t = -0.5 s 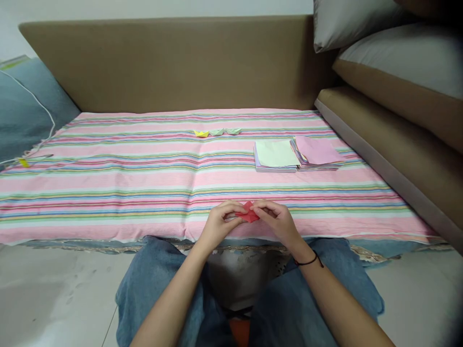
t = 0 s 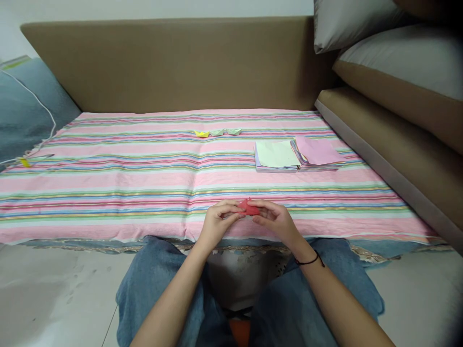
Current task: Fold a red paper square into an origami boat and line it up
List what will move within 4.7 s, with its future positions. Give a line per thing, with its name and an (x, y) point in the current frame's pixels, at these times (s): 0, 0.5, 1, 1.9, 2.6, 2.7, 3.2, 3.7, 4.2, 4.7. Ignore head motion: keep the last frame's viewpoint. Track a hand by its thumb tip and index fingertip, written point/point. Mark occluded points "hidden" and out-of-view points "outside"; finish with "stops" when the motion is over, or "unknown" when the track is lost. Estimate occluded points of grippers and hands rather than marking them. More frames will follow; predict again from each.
red origami paper: (249, 208) (249, 212) (247, 208) (242, 220) (239, 221) (240, 221) (241, 217) (241, 217) (244, 216) (243, 220)
right hand: (253, 220)/(250, 204) (256, 209)/(257, 205) (257, 208)/(255, 203) (251, 217)/(245, 219) (248, 221)/(245, 217) (248, 222)/(245, 217) (248, 220)/(247, 217) (249, 217)/(252, 214) stops

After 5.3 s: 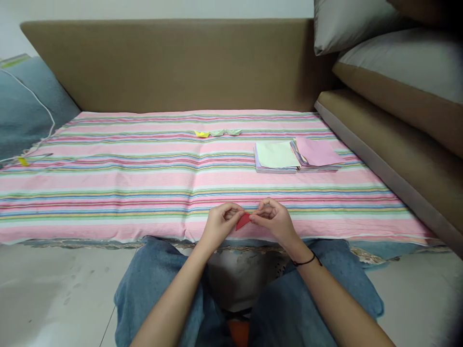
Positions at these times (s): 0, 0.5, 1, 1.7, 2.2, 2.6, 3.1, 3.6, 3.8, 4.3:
red origami paper: (243, 221) (243, 214) (248, 219) (250, 219) (249, 215) (246, 212) (250, 205) (248, 207) (249, 212) (250, 212)
left hand: (244, 212)/(244, 213) (239, 207)/(231, 203) (245, 210)/(237, 206) (245, 210)/(237, 206) (242, 208)/(233, 207) (241, 205)/(231, 205) (248, 207)/(240, 200) (249, 217)/(245, 204) (248, 217)/(247, 205) (249, 215)/(249, 204)
right hand: (251, 217)/(260, 211) (259, 203)/(252, 210) (254, 208)/(252, 218) (252, 210)/(251, 227) (246, 216)/(246, 231) (244, 220)/(246, 234) (253, 210)/(254, 201) (253, 214)/(247, 206) stops

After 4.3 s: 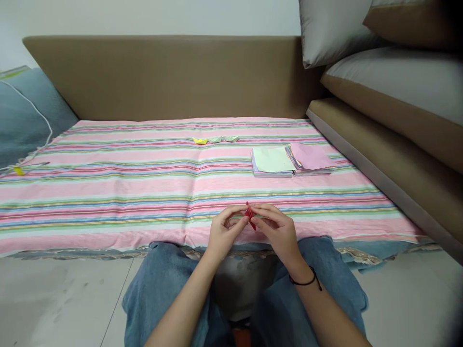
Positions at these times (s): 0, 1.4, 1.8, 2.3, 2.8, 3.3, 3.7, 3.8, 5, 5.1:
left hand: (249, 218)/(249, 207) (245, 214)/(247, 207) (247, 218)/(239, 209) (247, 216)/(245, 221) (248, 219)/(244, 208) (245, 217)/(245, 209) (244, 217)/(248, 212) (243, 218)/(249, 212) (248, 219)/(240, 211) (248, 219)/(241, 210)
right hand: (254, 217)/(250, 209) (258, 213)/(256, 211) (253, 215)/(248, 215) (252, 217)/(256, 214) (249, 220)/(247, 213) (250, 218)/(244, 223) (250, 219)/(242, 218) (250, 219)/(243, 215) (251, 219)/(252, 211) (250, 219)/(251, 213)

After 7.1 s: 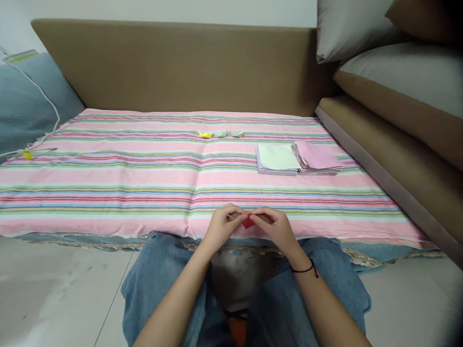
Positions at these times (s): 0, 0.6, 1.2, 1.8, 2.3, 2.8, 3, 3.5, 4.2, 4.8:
red origami paper: (248, 222) (248, 210) (248, 209) (251, 207) (251, 211) (250, 217) stops
left hand: (248, 215)/(249, 218) (242, 205)/(239, 206) (240, 206)/(241, 206) (239, 205)/(239, 205) (250, 218)/(249, 211) (247, 224)/(247, 223) (247, 223)/(244, 221) (249, 218)/(243, 219) (249, 218)/(232, 210) (249, 221)/(239, 210)
right hand: (252, 216)/(251, 217) (261, 208)/(260, 208) (260, 212)/(254, 208) (261, 212)/(259, 215) (261, 215)/(259, 217) (258, 223)/(254, 220) (259, 223)/(258, 220) (256, 219)/(263, 221) (254, 220)/(265, 212) (251, 223)/(252, 212)

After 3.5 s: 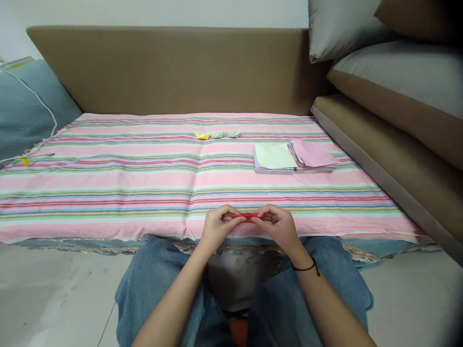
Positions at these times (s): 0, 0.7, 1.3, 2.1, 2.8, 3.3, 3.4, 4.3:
left hand: (246, 218)/(240, 218) (246, 217)/(229, 210) (246, 221)/(236, 210) (245, 220)/(239, 208) (240, 214)/(242, 205) (239, 217)/(244, 212) (239, 218)/(246, 214) (242, 222)/(247, 221)
right hand: (253, 218)/(260, 220) (251, 219)/(262, 211) (248, 222)/(249, 211) (249, 222)/(255, 208) (256, 213)/(254, 212) (256, 213)/(251, 215) (255, 214)/(251, 215) (250, 217)/(246, 219)

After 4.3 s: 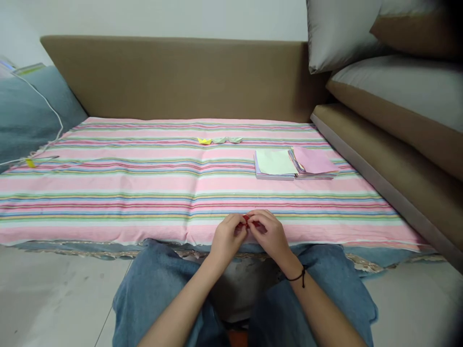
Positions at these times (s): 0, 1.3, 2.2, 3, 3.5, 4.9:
right hand: (252, 223)/(248, 225) (249, 230)/(238, 219) (256, 224)/(252, 216) (252, 227)/(254, 218) (251, 228)/(255, 219) (247, 227)/(245, 218)

